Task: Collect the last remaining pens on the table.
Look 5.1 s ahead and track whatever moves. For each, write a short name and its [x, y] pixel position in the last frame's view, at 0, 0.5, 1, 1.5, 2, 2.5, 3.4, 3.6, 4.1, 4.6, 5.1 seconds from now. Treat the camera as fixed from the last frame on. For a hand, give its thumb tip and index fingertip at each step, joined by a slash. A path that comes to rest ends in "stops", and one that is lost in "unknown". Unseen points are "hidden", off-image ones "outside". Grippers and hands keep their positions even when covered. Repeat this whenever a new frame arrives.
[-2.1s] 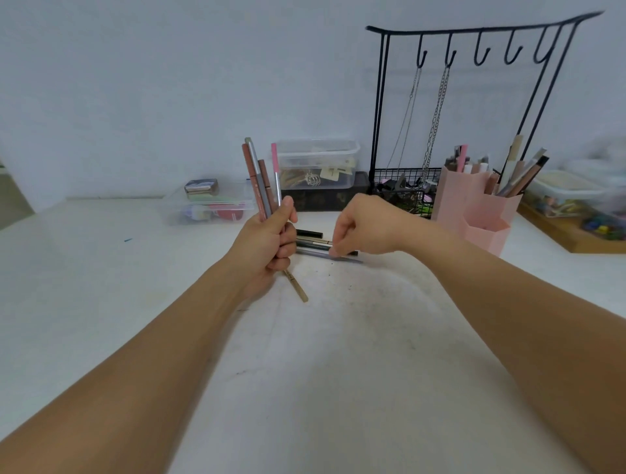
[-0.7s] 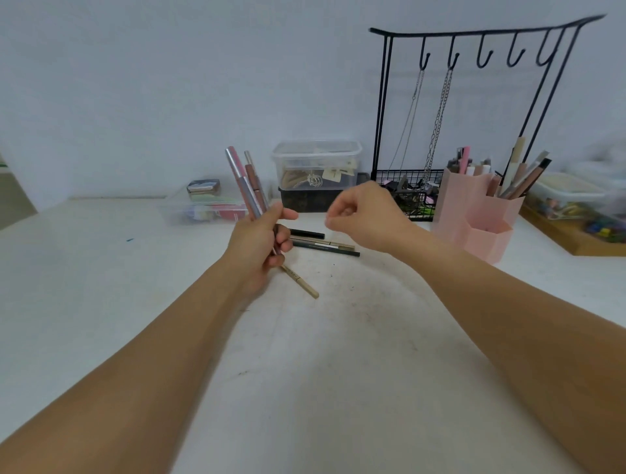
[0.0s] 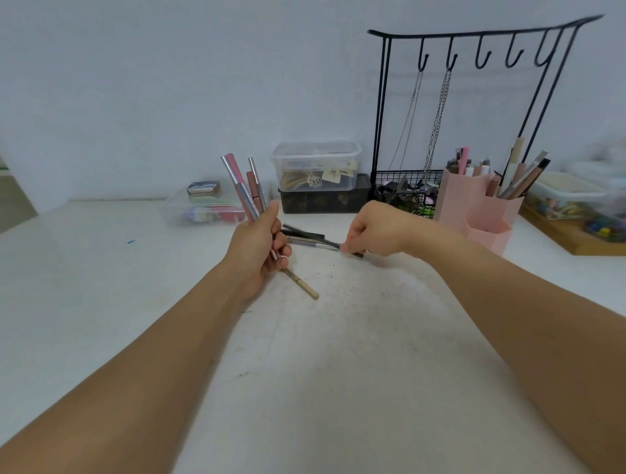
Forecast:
bunch of pens: [254, 205] [272, 199] [245, 203] [246, 204] [255, 201] [256, 198] [239, 200] [239, 200] [253, 199] [247, 199] [245, 198]
dark green pen: [323, 241] [289, 190] hidden hidden hidden hidden hidden hidden hidden hidden hidden
slim silver pen: [309, 243] [309, 243] [309, 243] [303, 231] [266, 178] hidden hidden hidden hidden hidden hidden
black pen: [305, 235] [305, 235] [305, 235] [305, 235] hidden hidden [294, 226] [281, 176] [261, 197] [255, 196] hidden
pale gold pen: [313, 243] [313, 243] [313, 243] [313, 243] [313, 243] [313, 243] [313, 243] [313, 243] [309, 243] [306, 243] [311, 213]
left hand: [278, 201]/[274, 230] [311, 196]/[306, 229] [268, 208]/[272, 225] [273, 204]/[271, 229] [284, 199]/[297, 215] [289, 201]/[285, 230] [267, 197]/[260, 225] [273, 187]/[274, 217] [292, 204]/[285, 225] [275, 198]/[276, 220] [284, 208]/[262, 226]
right hand: [341, 251]/[357, 258] [297, 229]/[299, 237] [324, 243]/[327, 243] [335, 240]/[337, 247] [293, 229]/[290, 235] [295, 235]/[297, 236] [315, 229]/[321, 234] [305, 207]/[302, 223] [278, 239]/[289, 240] [313, 238]/[320, 237] [316, 219]/[316, 229]

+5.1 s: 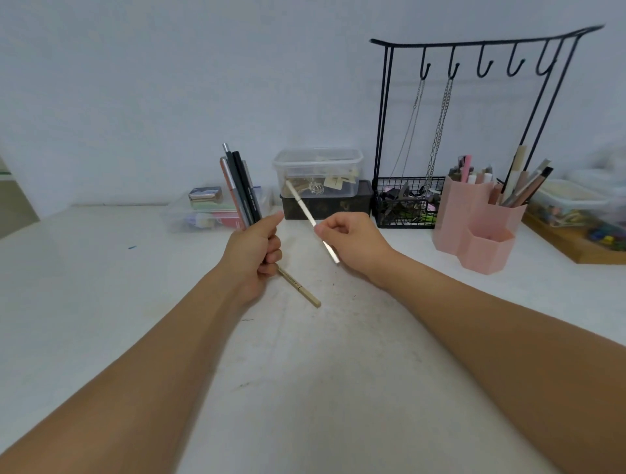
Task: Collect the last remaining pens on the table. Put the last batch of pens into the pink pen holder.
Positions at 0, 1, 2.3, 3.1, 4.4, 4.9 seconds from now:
bunch of pens: [246, 205] [269, 214] [271, 211] [293, 215] [507, 260] [544, 196]
pale gold pen: [313, 222] [294, 207] [276, 190] hidden hidden hidden
gold pen: [297, 286] [297, 286] [311, 188] [303, 202] hidden hidden
pink pen holder: [477, 223] [477, 223] [477, 223] [477, 223] [475, 222] [450, 238]
left hand: [285, 215]/[264, 234] [296, 205]/[315, 234] [304, 208]/[310, 234] [331, 239]/[324, 252] [372, 281]/[358, 269] [406, 269]/[380, 221]
right hand: [317, 226]/[318, 236] [294, 215]/[292, 218] [302, 202]/[307, 215] [296, 225]/[316, 229] [476, 242]/[478, 242] [511, 148]/[507, 173]

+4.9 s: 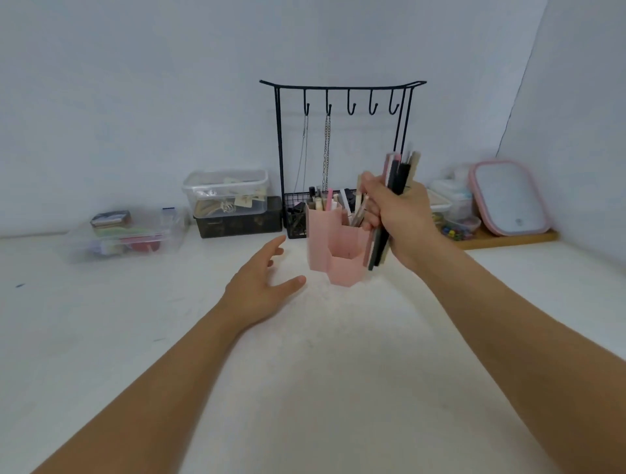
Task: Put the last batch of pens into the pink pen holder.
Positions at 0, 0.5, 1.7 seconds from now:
bunch of pens: [389, 210] [370, 221] [368, 232]
left hand: [304, 276]/[283, 237] [298, 278]/[286, 247] [297, 281]/[285, 255]
right hand: [362, 177]/[363, 195] [351, 194]/[353, 207] [325, 253]/[353, 225]

